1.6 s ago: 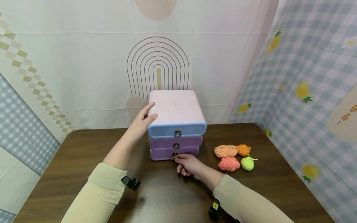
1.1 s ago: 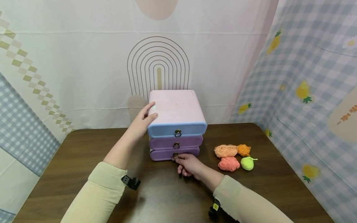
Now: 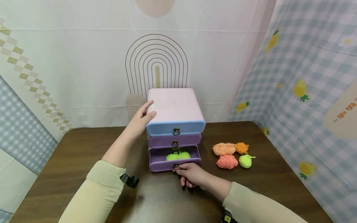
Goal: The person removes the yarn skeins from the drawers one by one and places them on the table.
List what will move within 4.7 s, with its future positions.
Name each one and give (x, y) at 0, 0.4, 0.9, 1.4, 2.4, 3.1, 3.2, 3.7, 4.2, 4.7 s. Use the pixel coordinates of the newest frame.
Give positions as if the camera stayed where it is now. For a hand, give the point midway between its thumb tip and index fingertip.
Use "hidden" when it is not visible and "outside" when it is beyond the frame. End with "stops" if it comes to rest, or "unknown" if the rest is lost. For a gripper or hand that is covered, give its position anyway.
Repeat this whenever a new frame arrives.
purple plastic drawer with ring pull: (175, 160) (175, 163) (175, 166) (175, 167) stops
oblong neon green yarn skein: (178, 157) (178, 157) (178, 157) (178, 157) (178, 157) (178, 157) (178, 157) (178, 157) (178, 157) (180, 175)
right hand: (176, 170) (176, 177) (177, 185) (177, 188) (178, 192) (184, 195) (186, 194) (187, 175) (184, 170) (183, 174)

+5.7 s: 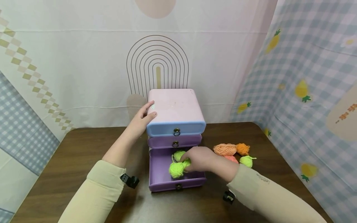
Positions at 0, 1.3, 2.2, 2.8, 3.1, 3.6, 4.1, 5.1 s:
oblong neon green yarn skein: (181, 168) (227, 175) stops
right hand: (184, 167) (229, 176) (234, 170) (225, 162) (213, 160) (196, 160) (187, 159) (181, 158)

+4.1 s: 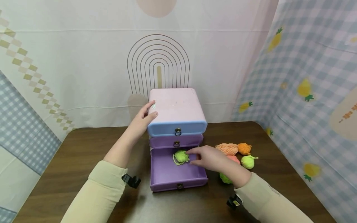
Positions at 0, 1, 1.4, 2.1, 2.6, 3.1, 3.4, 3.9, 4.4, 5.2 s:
small green yarn ball with loose strand: (181, 157) (180, 156) (181, 157) (182, 160) (183, 159) (184, 159) (185, 158) (193, 157) (214, 157) (253, 167)
right hand: (189, 159) (182, 158) (182, 158) (184, 161) (185, 161) (183, 160) (185, 158) (193, 157) (213, 157) (250, 166)

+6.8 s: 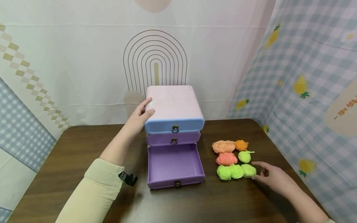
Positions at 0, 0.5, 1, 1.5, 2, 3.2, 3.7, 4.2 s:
right hand: (251, 170) (236, 173) (217, 185) (202, 190) (188, 191) (181, 192) (180, 193) (175, 194)

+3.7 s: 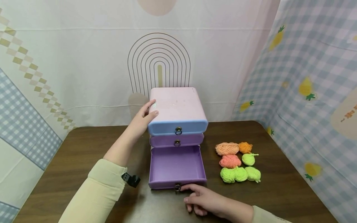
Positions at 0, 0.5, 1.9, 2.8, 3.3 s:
purple plastic drawer with ring pull: (177, 168) (177, 169) (178, 166) (177, 157) (176, 152)
right hand: (183, 195) (178, 196) (180, 188) (178, 167) (177, 159)

